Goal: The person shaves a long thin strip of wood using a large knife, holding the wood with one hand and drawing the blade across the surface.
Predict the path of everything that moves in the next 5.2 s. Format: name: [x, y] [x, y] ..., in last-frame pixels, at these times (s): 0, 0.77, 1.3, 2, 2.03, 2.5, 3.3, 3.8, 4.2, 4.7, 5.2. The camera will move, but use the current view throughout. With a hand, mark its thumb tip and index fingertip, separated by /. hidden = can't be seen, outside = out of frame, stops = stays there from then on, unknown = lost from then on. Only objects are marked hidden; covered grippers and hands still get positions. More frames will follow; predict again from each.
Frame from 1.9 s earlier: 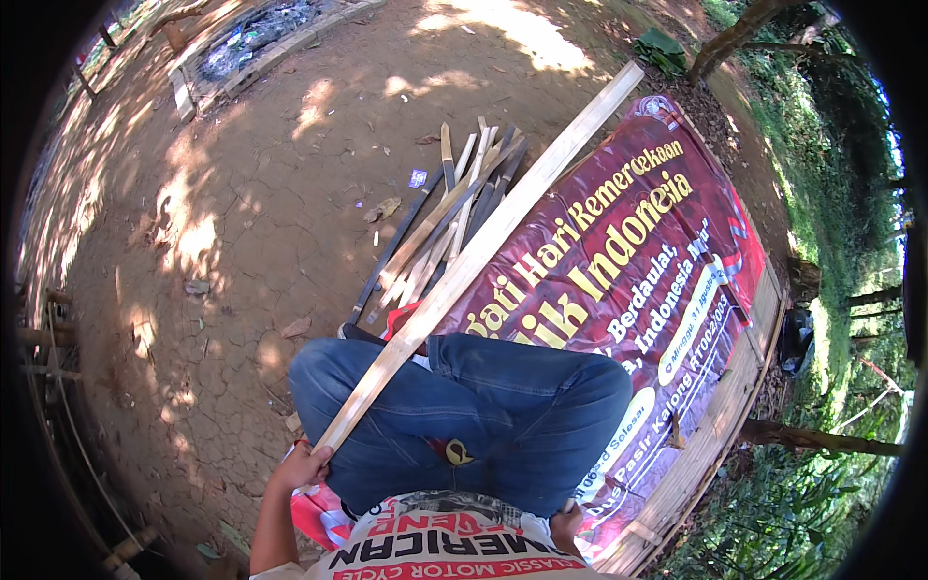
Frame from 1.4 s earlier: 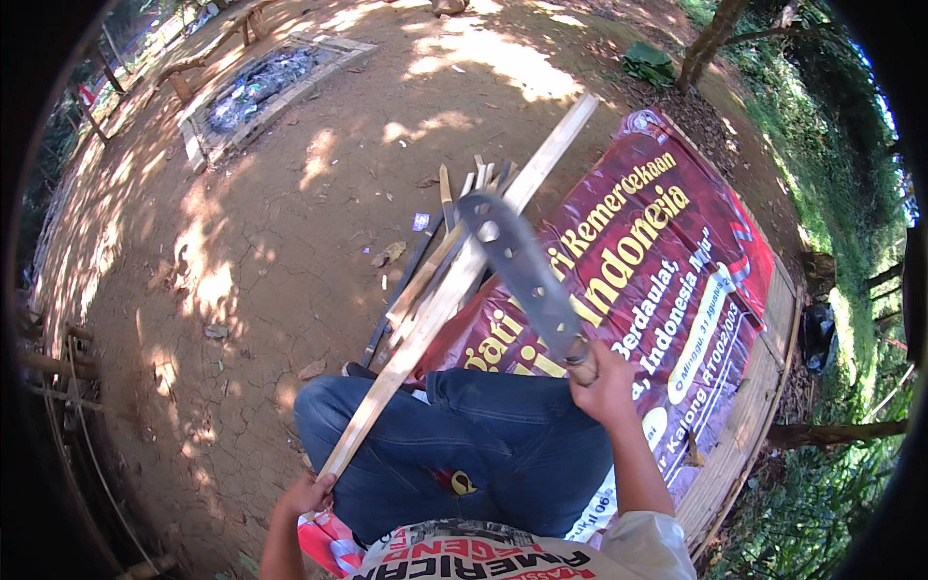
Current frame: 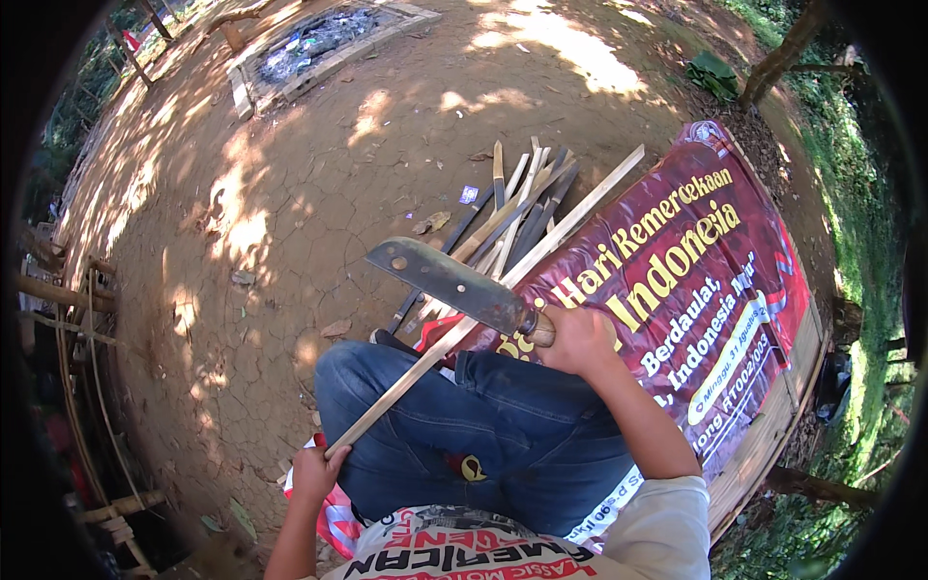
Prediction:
long thin bamboo strip: [487, 304] [502, 294] [488, 294] [516, 300] [517, 299] [511, 298] [510, 301] [503, 310] [498, 327] [504, 325] [508, 326]
large knife with perforated blade and wooden handle: [467, 291] [680, 223] [540, 242] [633, 256] [614, 256] [490, 339] [557, 314] [532, 318] [527, 335] [535, 332] [544, 326]
right hand: [535, 344]/[547, 330] [655, 312]/[662, 301] [609, 301]/[620, 289] [604, 345]/[602, 311] [598, 352]/[593, 316] [508, 426]/[509, 409] [549, 409]/[552, 392] [531, 417]/[533, 403] [528, 430]/[531, 415] [535, 427]/[536, 413] [527, 425]/[529, 410]

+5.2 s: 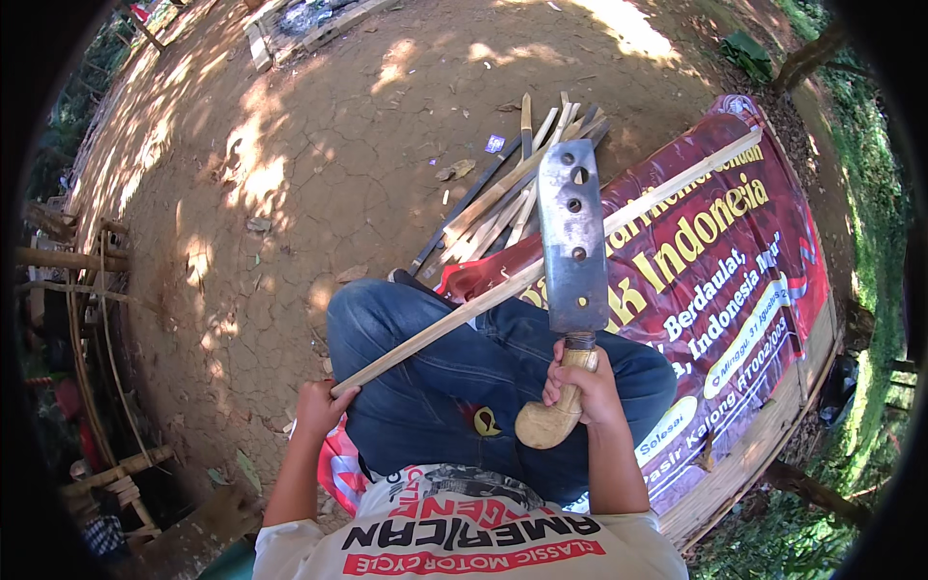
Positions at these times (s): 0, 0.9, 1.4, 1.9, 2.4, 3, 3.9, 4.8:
long thin bamboo strip: [534, 273] [521, 280] [504, 286] [536, 262] [561, 245] [530, 258] [645, 278] [625, 242]
large knife with perforated blade and wooden handle: [576, 270] [557, 272] [537, 277] [509, 294] [535, 283] [505, 301] [720, 270] [630, 312]
left hand: [358, 388]/[335, 396] [356, 388]/[337, 394] [357, 388]/[339, 395] [357, 388]/[336, 396] [355, 387]/[332, 398] [353, 387]/[334, 395] [425, 337]/[393, 354] [374, 392]/[353, 416]
right hand: [551, 375]/[554, 359] [536, 376]/[539, 364] [539, 379]/[538, 364] [522, 391]/[522, 377] [530, 383]/[532, 371] [500, 395]/[503, 385] [680, 392]/[707, 357] [666, 390]/[689, 370]

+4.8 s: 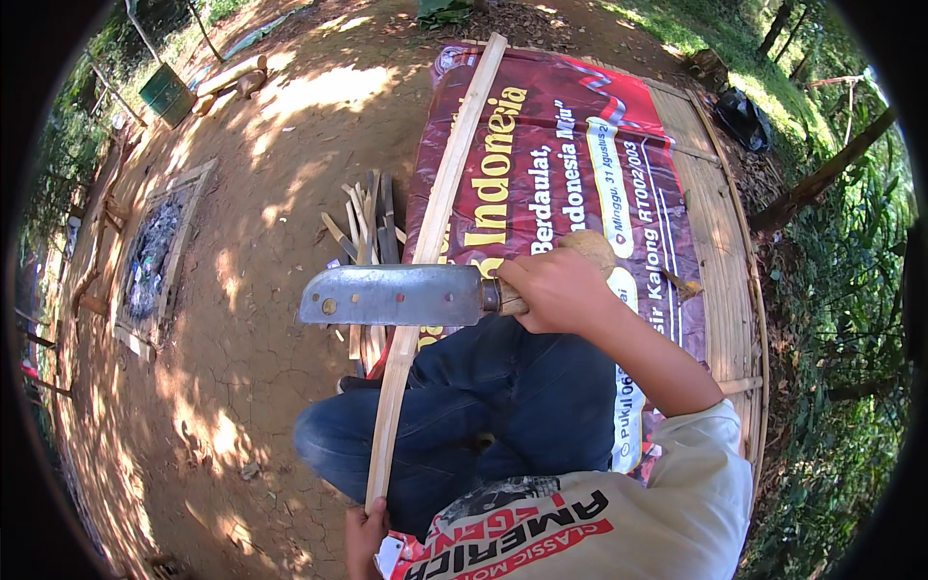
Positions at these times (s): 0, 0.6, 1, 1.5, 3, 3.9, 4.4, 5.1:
long thin bamboo strip: [428, 249] [372, 278] [397, 306] [405, 271] [403, 275] [381, 284] [385, 256] [355, 295]
large knife with perforated blade and wooden handle: [428, 296] [355, 309] [365, 254] [350, 303] [367, 308] [422, 100] [365, 286] [346, 353]
right hand: [521, 305]/[514, 277] [423, 301]/[413, 283] [427, 261]/[425, 246] [416, 274]/[403, 261] [436, 276]/[431, 262] [469, 144]/[478, 140] [441, 272]/[440, 258] [414, 327]/[407, 312]

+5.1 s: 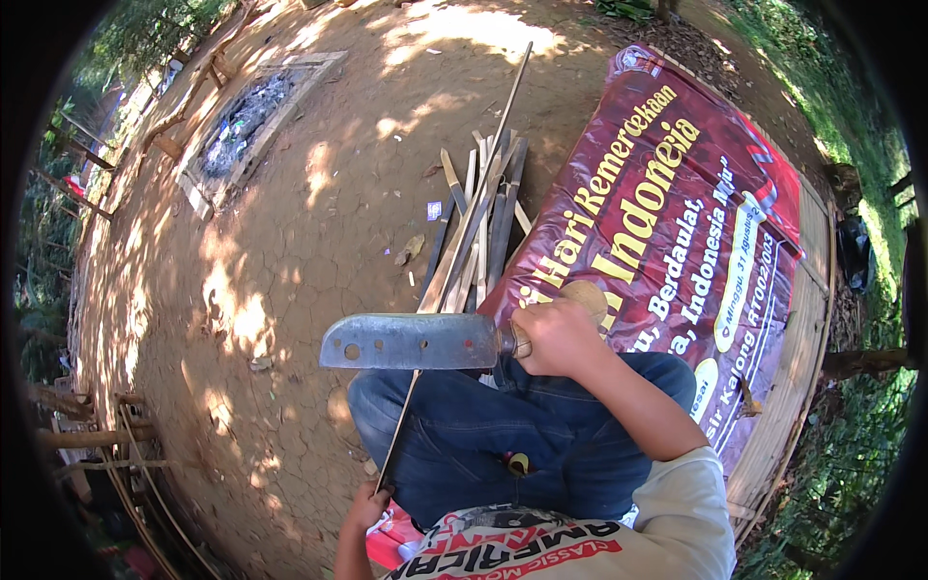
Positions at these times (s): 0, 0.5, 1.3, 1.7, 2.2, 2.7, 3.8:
long thin bamboo strip: [458, 261] [454, 268] [476, 271] [468, 241] [463, 287] [461, 292] [508, 300]
large knife with perforated blade and wooden handle: [442, 342] [449, 319] [629, 137] [456, 279] [547, 171] [520, 186] [481, 325]
left hand: [388, 490]/[389, 495] [390, 486]/[388, 497] [394, 482]/[389, 501] [387, 480]/[384, 502] [388, 482]/[383, 498] [386, 498]/[386, 509] [389, 523]/[381, 530]
right hand: [527, 347]/[528, 330] [530, 316]/[531, 299] [657, 217]/[665, 214] [540, 303]/[545, 282] [603, 212]/[612, 208] [577, 268]/[582, 260] [564, 334]/[567, 320]

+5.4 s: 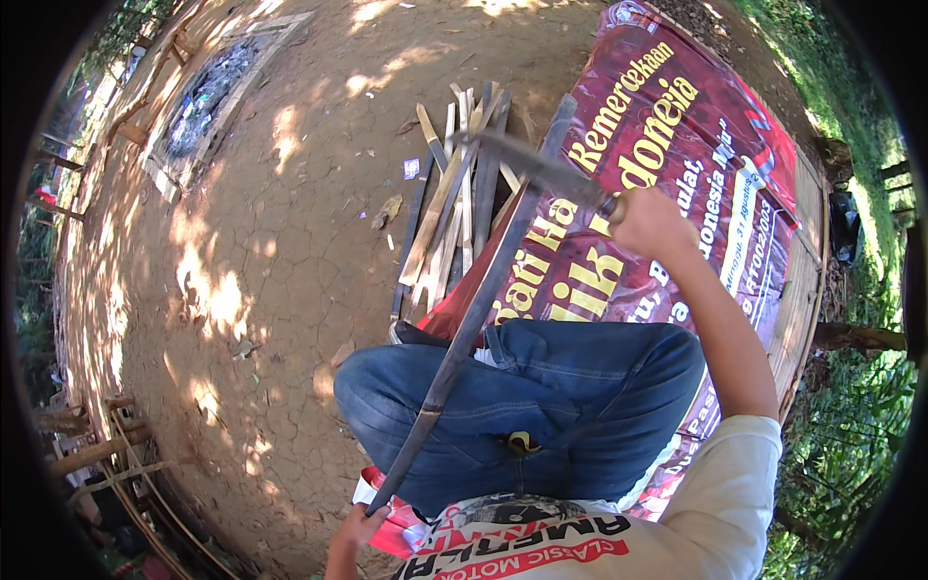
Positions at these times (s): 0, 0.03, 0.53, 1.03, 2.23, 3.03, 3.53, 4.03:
long thin bamboo strip: [483, 304] [485, 304] [471, 307] [475, 299] [500, 301] [502, 290] [460, 275] [487, 274]
large knife with perforated blade and wooden handle: [551, 174] [572, 157] [498, 273] [528, 187] [585, 126] [640, 96] [633, 203] [609, 221]
left hand: [384, 508]/[375, 516] [383, 506]/[376, 514] [385, 508]/[376, 518] [389, 507]/[384, 518] [385, 506]/[381, 506] [391, 503]/[384, 512] [395, 502]/[389, 519] [390, 490]/[381, 498]
right hand: [620, 226]/[627, 221] [632, 214]/[639, 212] [587, 294]/[594, 283] [610, 227]/[610, 218] [648, 179]/[651, 171] [665, 165]/[676, 167] [602, 286]/[604, 279] [579, 340]/[582, 314]

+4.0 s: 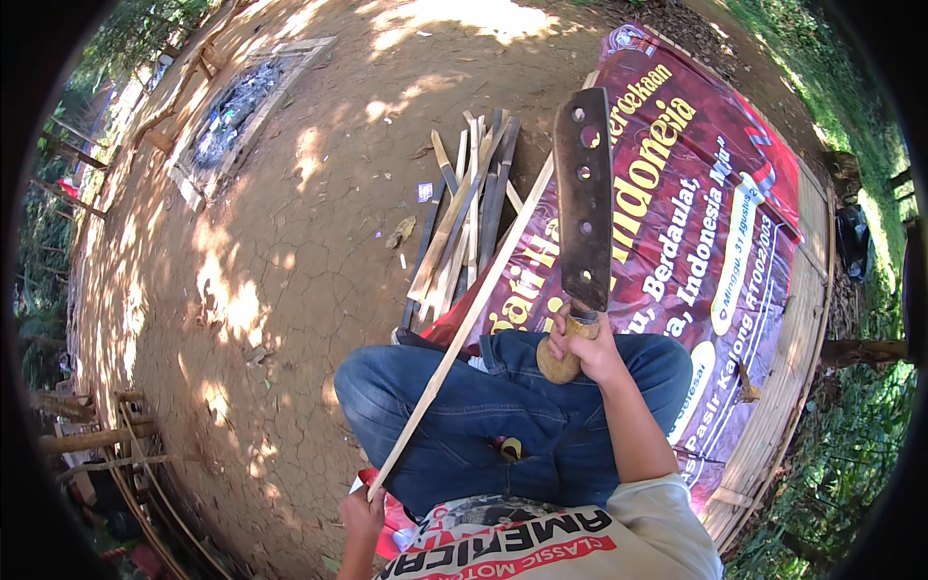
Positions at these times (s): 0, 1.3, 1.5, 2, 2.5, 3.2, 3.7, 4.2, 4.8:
long thin bamboo strip: [486, 290] [485, 255] [490, 260] [483, 255] [473, 268] [464, 244] [476, 252] [474, 244] [484, 244]
large knife with perforated blade and wooden handle: [584, 232] [462, 297] [447, 331] [454, 316] [486, 227] [446, 310] [477, 211] [498, 177] [577, 66]
left hand: [383, 489]/[375, 497] [397, 471]/[391, 478] [396, 470]/[388, 480] [395, 469]/[387, 482] stops
right hand: [558, 342]/[561, 319] [537, 335]/[542, 318] [528, 342]/[528, 322] [542, 308]/[540, 287] [567, 273]/[574, 257] [532, 300]/[534, 276] [564, 237]/[570, 222] [581, 225]/[590, 212] [622, 131]/[630, 124]

